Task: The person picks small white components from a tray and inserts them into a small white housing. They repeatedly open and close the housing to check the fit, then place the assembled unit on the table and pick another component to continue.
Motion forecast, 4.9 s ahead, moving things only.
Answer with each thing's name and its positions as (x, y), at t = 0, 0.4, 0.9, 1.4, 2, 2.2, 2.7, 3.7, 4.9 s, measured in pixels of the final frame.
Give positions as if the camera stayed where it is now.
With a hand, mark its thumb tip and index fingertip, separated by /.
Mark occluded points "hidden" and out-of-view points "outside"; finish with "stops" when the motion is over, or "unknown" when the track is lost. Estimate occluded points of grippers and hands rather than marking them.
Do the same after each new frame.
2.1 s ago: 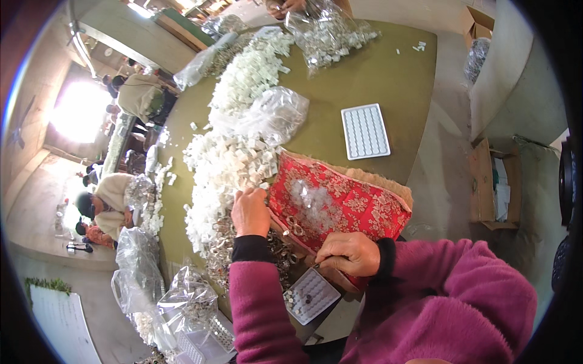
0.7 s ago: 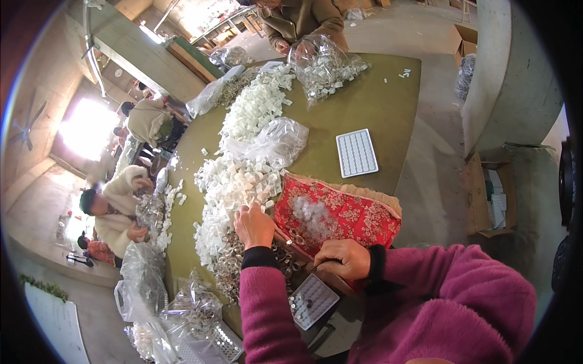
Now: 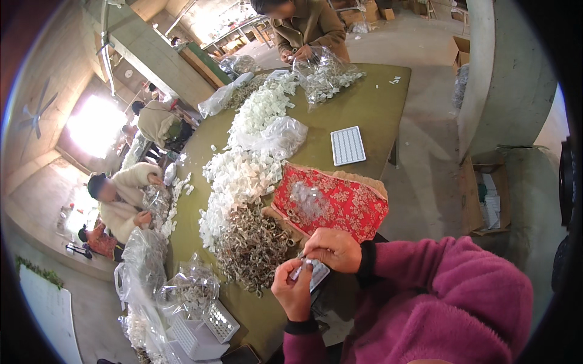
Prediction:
small white plastic housing: (299, 268) (298, 301) (294, 309) (299, 308) (307, 311) (301, 308) (297, 304) (300, 310) (305, 299)
left hand: (307, 265)/(298, 261) (310, 297)/(297, 291) (303, 304)/(297, 296) (310, 305)/(306, 298) (317, 306)/(305, 300) (309, 306)/(302, 298) (299, 307)/(298, 297) (308, 311)/(300, 305) (310, 304)/(309, 294)
right hand: (311, 257)/(308, 251) (311, 298)/(305, 294) (313, 306)/(308, 304) (319, 301)/(316, 296) (318, 299)/(322, 296) (314, 298)/(316, 298) (304, 298)/(308, 299) (311, 278)/(305, 271) (313, 280)/(305, 277)

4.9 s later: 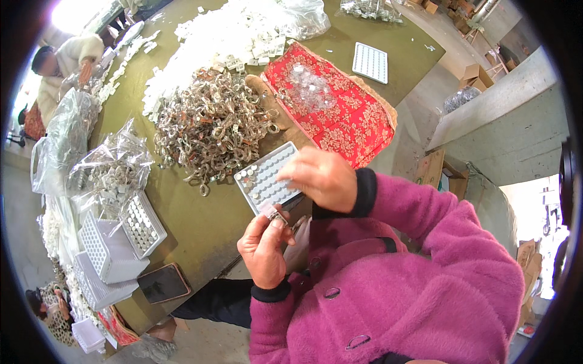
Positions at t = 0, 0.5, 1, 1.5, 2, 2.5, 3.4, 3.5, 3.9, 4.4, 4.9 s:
small white plastic housing: (270, 212) (258, 209) (267, 217) (263, 221) (273, 227) (290, 225) (294, 206) (293, 206) (295, 209) (281, 228) (270, 234)
metal keychain clasp: hidden hidden hidden hidden hidden hidden (314, 217) (313, 218) (319, 224) (298, 253) hidden
left hand: (276, 221)/(276, 207) (272, 219)/(265, 201) (284, 226)/(274, 214) (281, 225)/(275, 215) (277, 229)/(265, 211) (292, 231)/(285, 219) (295, 217)/(288, 205) (294, 216)/(286, 204) (293, 216)/(278, 203) (278, 233)/(271, 219) (263, 240)/(259, 223)
right hand: (292, 189)/(285, 180) (290, 198)/(289, 195) (282, 220)/(292, 225) (284, 220)/(280, 211) (287, 226)/(293, 238) (298, 224)/(304, 228) (329, 122)/(330, 118) (330, 118)/(331, 114) (325, 171)/(323, 173) (287, 205)/(289, 205) (285, 228)/(275, 225)

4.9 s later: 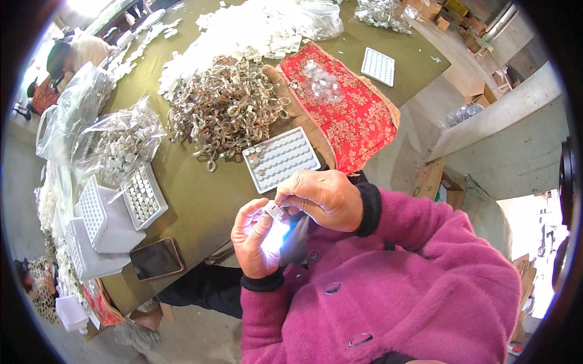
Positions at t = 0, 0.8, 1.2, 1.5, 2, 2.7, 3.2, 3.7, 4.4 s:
small white plastic housing: (273, 210) (274, 211) (275, 218) (114, 180) hidden hidden hidden hidden hidden
metal keychain clasp: (211, 165) (211, 165) (211, 165) (211, 165) (215, 170) (246, 187) (264, 208) (295, 197) (300, 188)
left hand: (265, 216)/(263, 201) (262, 211)/(265, 202) (272, 218)/(269, 209) (126, 184)/(108, 177) (209, 181)/(205, 175) (241, 195)/(231, 184) (269, 215)/(252, 211) (293, 208)/(287, 200) (302, 202)/(291, 191)
right hand: (289, 204)/(281, 198) (283, 205)/(282, 203) (285, 213)/(283, 208) (277, 220)/(269, 204) (276, 218)/(273, 209) (269, 204)/(263, 174) (275, 211)/(272, 201) (302, 202)/(296, 197) (304, 192)/(292, 185)

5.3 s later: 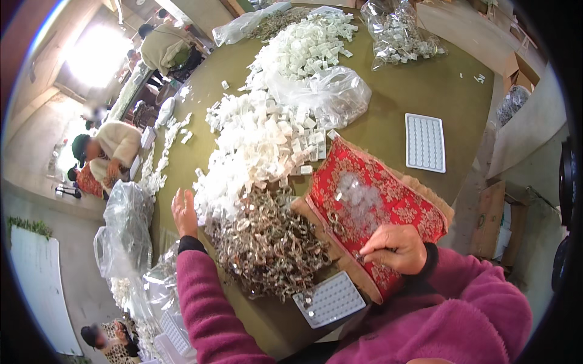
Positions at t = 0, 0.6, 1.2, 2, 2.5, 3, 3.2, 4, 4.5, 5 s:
small white plastic housing: hidden hidden hidden hidden (296, 296) (296, 340) (311, 341) (308, 356) (309, 351) (305, 345)
metal keychain clasp: (361, 258) (364, 259) (367, 250) (364, 247) (358, 250) (313, 346) (311, 350) (313, 361) (313, 356) (312, 351)
pile of white plastic housings: (251, 150) (269, 154) (270, 167) (293, 146) (273, 154) stops
left hand: (188, 190)/(179, 187) (222, 176)/(227, 174) (222, 116)/(212, 107) (264, 160)/(264, 141) (302, 299)/(307, 282) (309, 341)/(307, 330) (314, 347)/(306, 333) (322, 352)/(312, 344) (321, 348)/(313, 339) (319, 341)/(311, 329)
right hand: (368, 258)/(365, 250) (371, 265)/(368, 256) (372, 263)/(373, 250) (366, 248)/(366, 242) (362, 248)/(361, 242) (324, 336)/(320, 335) (322, 342)/(318, 341) (325, 352)/(317, 354) (328, 351)/(321, 350) (329, 343)/(321, 344)

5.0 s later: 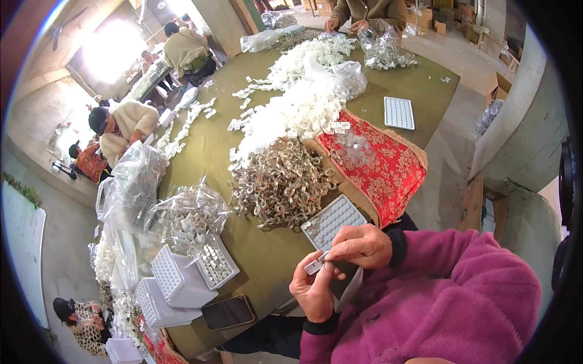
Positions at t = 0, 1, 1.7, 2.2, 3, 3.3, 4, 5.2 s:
small white plastic housing: (314, 266) (327, 270) (324, 265) (318, 260) (306, 263) (305, 264) (310, 262) (331, 242)
metal keychain clasp: (325, 256) (334, 256) hidden hidden (336, 261) (335, 260) hidden hidden
left hand: (327, 262)/(319, 251) (337, 263)/(327, 257) (332, 264)/(325, 253) (316, 264)/(320, 250) (299, 269)/(306, 254) (300, 268)/(304, 254) (319, 262)/(312, 253) (343, 248)/(343, 241)
right hand: (338, 260)/(331, 255) (338, 256)/(339, 250) (343, 254)/(344, 258) (333, 256)/(336, 255) (323, 234)/(315, 224) (322, 234)/(320, 228) (324, 230)/(325, 226) (351, 250)/(343, 243)

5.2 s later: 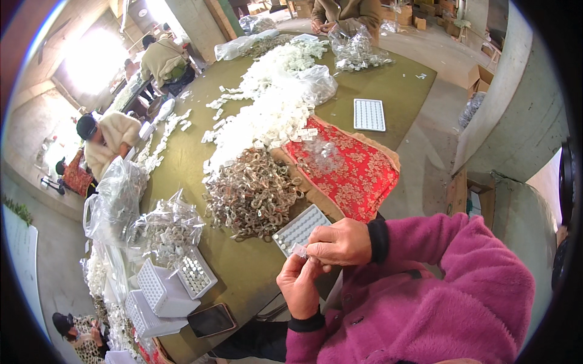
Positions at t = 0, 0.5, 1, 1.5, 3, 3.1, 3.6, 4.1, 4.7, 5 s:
small white plastic housing: (299, 251) (295, 253) (297, 255) (290, 256) (293, 260) (294, 264) (296, 262) (312, 260) (325, 257) (326, 257)
metal keychain clasp: hidden hidden hidden (307, 265) hidden hidden (334, 273) (342, 266) (351, 257) hidden
left hand: (312, 256)/(313, 249) (306, 260)/(304, 249) (312, 262)/(303, 255) (296, 264)/(298, 255) (306, 266)/(300, 258) (304, 269)/(300, 260) (307, 268)/(299, 252) (313, 264)/(304, 249) (326, 263)/(319, 251) (330, 262)/(321, 251)
right hand: (319, 258)/(310, 252) (318, 257)/(309, 252) (315, 256)/(309, 253) (311, 260)/(307, 256) (305, 260)/(308, 256) (308, 262)/(309, 258) (308, 260)/(311, 273) (321, 255)/(328, 262) (334, 251)/(337, 259) (332, 256)/(337, 261)

